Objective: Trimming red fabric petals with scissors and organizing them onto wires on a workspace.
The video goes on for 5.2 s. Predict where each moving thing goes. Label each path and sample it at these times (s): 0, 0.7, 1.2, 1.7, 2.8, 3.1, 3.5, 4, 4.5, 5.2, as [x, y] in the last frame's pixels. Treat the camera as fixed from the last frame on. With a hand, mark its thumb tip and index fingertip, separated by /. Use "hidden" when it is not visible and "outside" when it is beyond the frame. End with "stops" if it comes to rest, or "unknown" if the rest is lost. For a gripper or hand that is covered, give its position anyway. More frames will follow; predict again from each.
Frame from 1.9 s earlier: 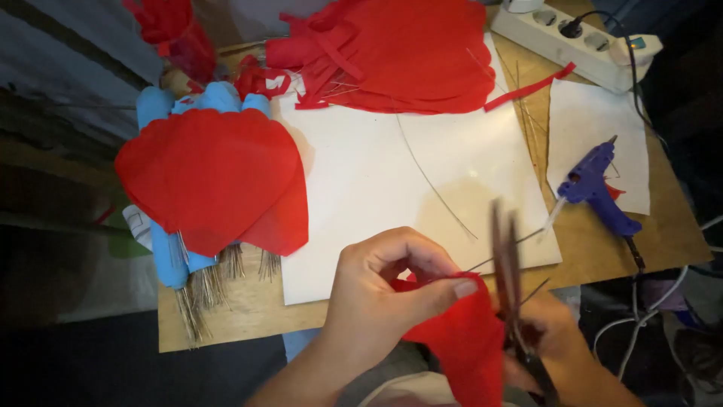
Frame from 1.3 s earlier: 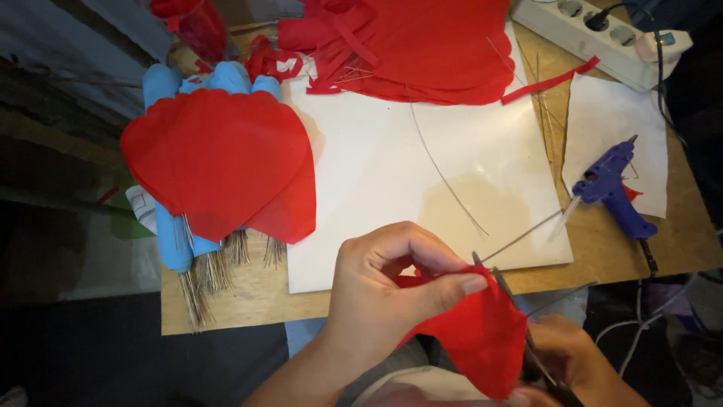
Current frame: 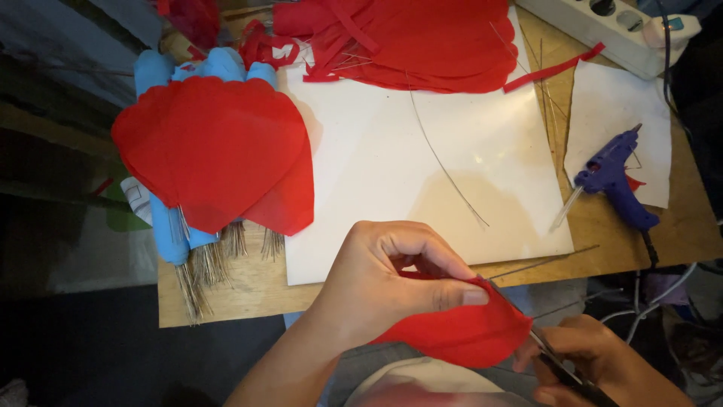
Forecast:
black-handled scissors: [544, 349] [544, 356] [701, 226] [588, 230] [515, 325] [514, 330] [504, 326] [501, 322] [498, 319] [630, 299]
red fabric petal with wires: [458, 332] [480, 328] [458, 301] [409, 209] [346, 187] [350, 187] [348, 172] [362, 161] [352, 172] [426, 211]
left hand: [478, 296]/[467, 279] [485, 298]/[472, 276] [516, 361]/[533, 217] [495, 294]/[453, 192] [483, 268]/[467, 296] [488, 272]/[477, 288] [481, 262]/[455, 267] [484, 263]/[462, 289] [476, 263]/[457, 269] [477, 275]/[474, 262]
right hand: [523, 382]/[523, 378] [519, 384]/[562, 387] [633, 271]/[623, 216] [503, 275]/[536, 245] [499, 359]/[468, 328] [498, 358]/[467, 329] [483, 360]/[460, 322] [477, 358]/[456, 323] [495, 367]/[454, 324] [544, 294]/[597, 266]

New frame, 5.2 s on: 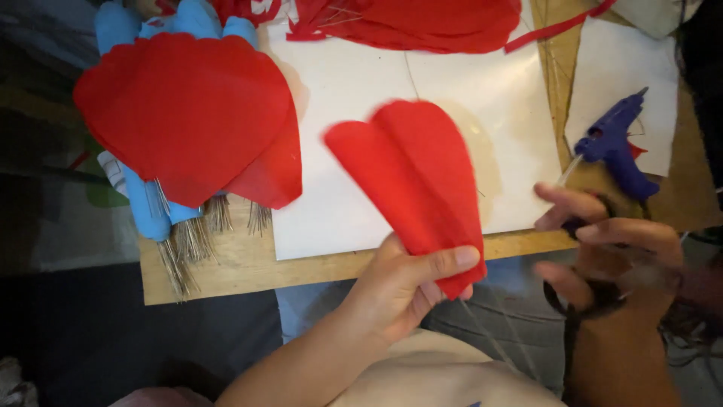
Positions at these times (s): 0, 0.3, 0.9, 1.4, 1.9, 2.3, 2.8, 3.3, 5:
black-handled scissors: [633, 277] [597, 227] [582, 212] [565, 245] [559, 255] [569, 251] [568, 256] [559, 246] [562, 99]
red fabric petal with wires: [418, 187] [439, 243] [449, 342] [455, 324] [458, 328] [458, 332] [457, 332] [451, 328] [220, 233]
left hand: [472, 255]/[469, 241] [435, 215]/[492, 276] [500, 267]/[493, 257] [477, 246]/[482, 218] [463, 246]/[472, 224] [467, 251]/[481, 226] [473, 264]/[482, 236] [459, 245]/[460, 231] [214, 220]/[235, 206]
right hand: [541, 273]/[599, 243] [496, 247]/[539, 233] [509, 277]/[537, 242] [563, 259]/[583, 226] [561, 275]/[582, 239] [580, 268]/[595, 238] [591, 261]/[603, 236] [621, 287]/[609, 240] [550, 86]/[594, 59]

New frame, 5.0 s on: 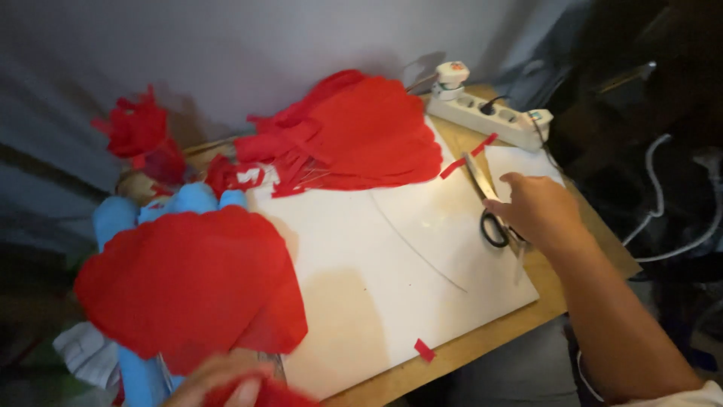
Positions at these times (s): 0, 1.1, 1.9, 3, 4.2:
red fabric petal with wires: [260, 393] [169, 400] outside hidden [222, 244]
thin curved wire: [411, 246] [411, 246] [411, 246] [402, 246] [411, 276]
small red fabric scrap: [424, 350] [419, 350] hidden hidden [454, 287]
left hand: [253, 382]/[269, 362] outside/[50, 350] outside/[80, 398] unknown
right hand: [485, 203]/[505, 180] [428, 347]/[419, 343] [323, 221]/[321, 220] [440, 279]/[447, 288] [471, 303]/[462, 295]

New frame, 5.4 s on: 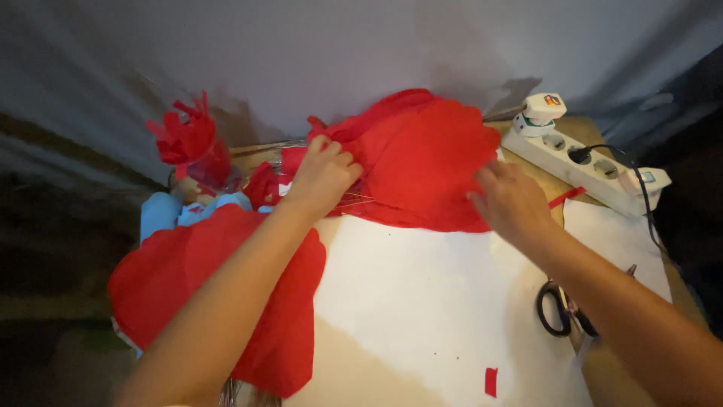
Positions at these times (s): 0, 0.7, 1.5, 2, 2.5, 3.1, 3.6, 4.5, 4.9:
red fabric petal with wires: [429, 167] [429, 167] [429, 167] [429, 167] [438, 171] [444, 171] [543, 221] [460, 358] [443, 353]
left hand: [352, 171]/[350, 172] [377, 206]/[373, 203] [355, 197]/[353, 180] [368, 198]/[364, 188] [378, 190]/[369, 177] [371, 190]/[366, 185] [350, 172]/[349, 163] [426, 400]/[411, 348] outside
right hand: [474, 198]/[479, 183] [507, 250]/[498, 236] [512, 205]/[511, 206] [530, 193]/[528, 185] [490, 190]/[508, 183] [486, 180]/[491, 164] [581, 204]/[578, 176] [527, 315]/[532, 316] [489, 366]/[511, 352]

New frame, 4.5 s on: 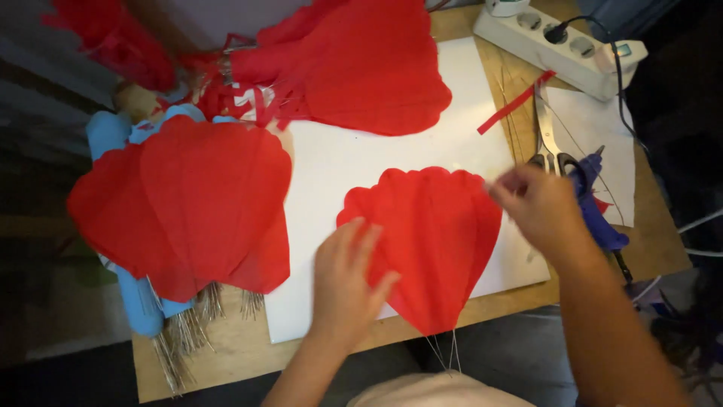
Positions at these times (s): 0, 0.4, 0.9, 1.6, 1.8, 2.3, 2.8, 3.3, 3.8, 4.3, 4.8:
red fabric petal with wires: [427, 240] [412, 240] [429, 238] [430, 234] [434, 235] [434, 235] [433, 227] [439, 229] [448, 235] [451, 239] [445, 246]
left hand: [391, 272]/[374, 227] [385, 315]/[377, 308] [342, 316]/[314, 277] [411, 257]/[387, 232] [412, 256]/[382, 227] [434, 282]/[420, 224] [435, 294]/[422, 221] [440, 320]/[437, 259] [447, 314]/[442, 305] [445, 312]/[439, 325] [411, 246]/[387, 225]
right hand: [485, 185]/[491, 188] [451, 240]/[472, 225] [405, 299]/[418, 287] [480, 233]/[492, 237] [483, 238]/[493, 242] [479, 223]/[498, 213] [447, 130]/[464, 123] [473, 189]/[486, 191] [489, 208]/[496, 194] [481, 205]/[486, 181] [481, 221]/[492, 195]

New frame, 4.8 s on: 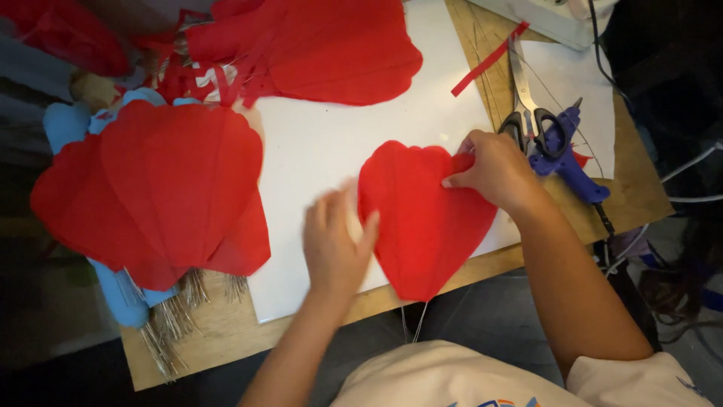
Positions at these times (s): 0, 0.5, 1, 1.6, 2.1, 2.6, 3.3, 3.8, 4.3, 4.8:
red fabric petal with wires: [423, 215] [401, 196] [368, 183] [368, 183] [368, 183] [368, 183] [368, 183] hidden hidden hidden
red fabric petal with wires: [345, 53] [345, 53] [345, 53] [332, 29] outside [501, 47] [364, 187] [363, 183] stops
red fabric petal with wires: hidden hidden hidden hidden [313, 30] [313, 30] [313, 30] [313, 30] [313, 30] [321, 12]
left hand: [383, 216]/[357, 197] [372, 181]/[359, 171] [322, 173]/[288, 120] [334, 169]/[319, 123] [295, 113]/[260, 68] [220, 71]/[299, 76] [338, 224]/[341, 222] [335, 230]/[331, 227] [335, 233]/[316, 218] [386, 234]/[366, 189]
right hand: [455, 185]/[464, 157] [433, 170]/[432, 143] [379, 72]/[386, 64] outside outside outside [354, 129]/[353, 114] [376, 126]/[377, 109] [386, 142]/[385, 119] outside

